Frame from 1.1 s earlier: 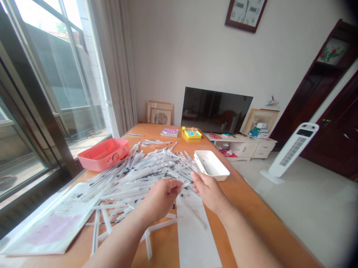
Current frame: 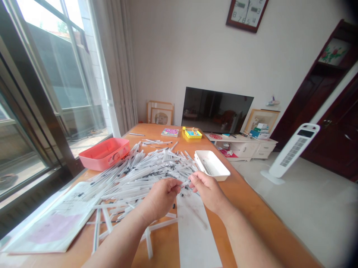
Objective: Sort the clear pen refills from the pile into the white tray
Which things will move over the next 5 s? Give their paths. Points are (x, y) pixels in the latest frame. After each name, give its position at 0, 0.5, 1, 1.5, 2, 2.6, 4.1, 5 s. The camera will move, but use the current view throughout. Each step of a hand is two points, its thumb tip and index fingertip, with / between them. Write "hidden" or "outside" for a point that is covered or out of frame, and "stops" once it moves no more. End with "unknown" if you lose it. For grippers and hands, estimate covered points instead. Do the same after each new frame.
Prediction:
clear plastic pen: (185, 182) (185, 183) (185, 183) (186, 183) (173, 173) (163, 175) (166, 174) (174, 177)
left hand: (180, 189)/(185, 189) (181, 189)/(184, 193) (181, 189)/(184, 192) (182, 188)/(176, 197) (176, 176)/(174, 180) (167, 166)/(167, 173) (167, 167)/(164, 175) (169, 168)/(167, 175)
right hand: (192, 176)/(191, 185) (192, 176)/(191, 184) (192, 176)/(193, 187) (193, 173)/(196, 186) (187, 178)/(185, 184) (177, 197)/(173, 196) (178, 187)/(176, 184) (181, 183)/(179, 183)

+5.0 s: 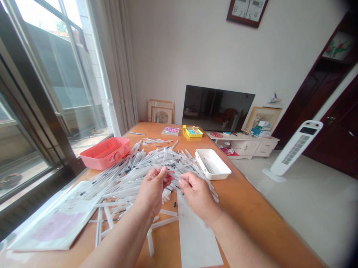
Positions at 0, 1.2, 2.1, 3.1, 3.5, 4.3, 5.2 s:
clear plastic pen: (174, 176) (213, 162) (212, 166) (212, 166) (212, 166) hidden hidden
left hand: (170, 167)/(167, 173) (172, 168)/(170, 170) (169, 167)/(167, 170) (158, 165)/(157, 165) (158, 165)/(155, 165) (171, 182)/(176, 179) (175, 188)/(178, 190)
right hand: (181, 181)/(179, 181) (219, 169)/(218, 171) (221, 167)/(220, 170) (189, 189)/(188, 189) (186, 182)/(186, 178) (204, 167)/(202, 171) (205, 166)/(204, 171)

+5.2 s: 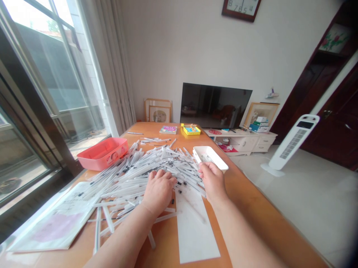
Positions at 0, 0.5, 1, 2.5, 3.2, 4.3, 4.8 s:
clear plastic pen barrel: hidden (160, 171) (154, 169) (163, 173) (162, 173) (174, 173) (175, 174)
left hand: (172, 185)/(176, 187) (167, 169)/(161, 169) (160, 169)/(158, 168) (166, 171)/(163, 170) (164, 171)/(162, 170) (168, 172)/(167, 171) (169, 173)/(168, 172)
right hand: (201, 163)/(200, 168) (207, 162)/(207, 168) (206, 165)/(207, 172) (190, 184)/(185, 184) (188, 187)/(184, 186) (185, 173)/(185, 171) (182, 174)/(184, 173)

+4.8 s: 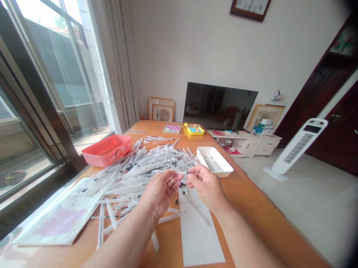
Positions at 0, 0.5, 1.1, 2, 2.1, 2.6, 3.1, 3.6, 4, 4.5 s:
right hand: (188, 174)/(189, 173) (187, 174)/(188, 173) (191, 170)/(191, 183) (192, 171)/(192, 183) (192, 171)/(191, 182) (190, 172)/(191, 182) (191, 171)/(191, 183) (194, 168)/(194, 181) (194, 168)/(196, 180) (197, 166)/(193, 176)

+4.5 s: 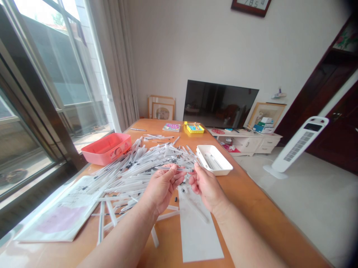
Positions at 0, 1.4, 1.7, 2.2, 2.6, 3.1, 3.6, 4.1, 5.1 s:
clear plastic pen barrel: (182, 170) (172, 170) (186, 171) (191, 176) (192, 176) (191, 176) (189, 176) (187, 173) (204, 160)
left hand: (179, 167)/(178, 167) (175, 168)/(178, 168) (183, 172)/(186, 177) (189, 177)/(189, 188) (189, 178)/(187, 189) (190, 179)/(189, 189) (190, 179)/(189, 190) (172, 169)/(174, 172) (168, 165)/(164, 163)
right hand: (196, 164)/(192, 174) (194, 184)/(196, 184) (204, 165)/(202, 165) (203, 168)/(201, 168) (199, 169)/(199, 172) (195, 170)/(197, 175) (193, 171)/(195, 175) (201, 166)/(201, 169) (210, 161)/(210, 160)

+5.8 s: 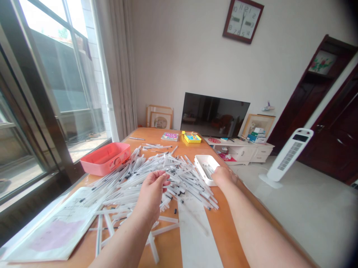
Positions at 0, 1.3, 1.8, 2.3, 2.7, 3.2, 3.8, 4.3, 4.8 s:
left hand: (169, 173)/(166, 174) (162, 170)/(158, 171) (160, 171)/(157, 171) (158, 171)/(156, 171) (157, 170)/(154, 170) (156, 171)/(153, 170) (164, 174)/(156, 174) (163, 174)/(161, 175) (162, 172)/(161, 174)

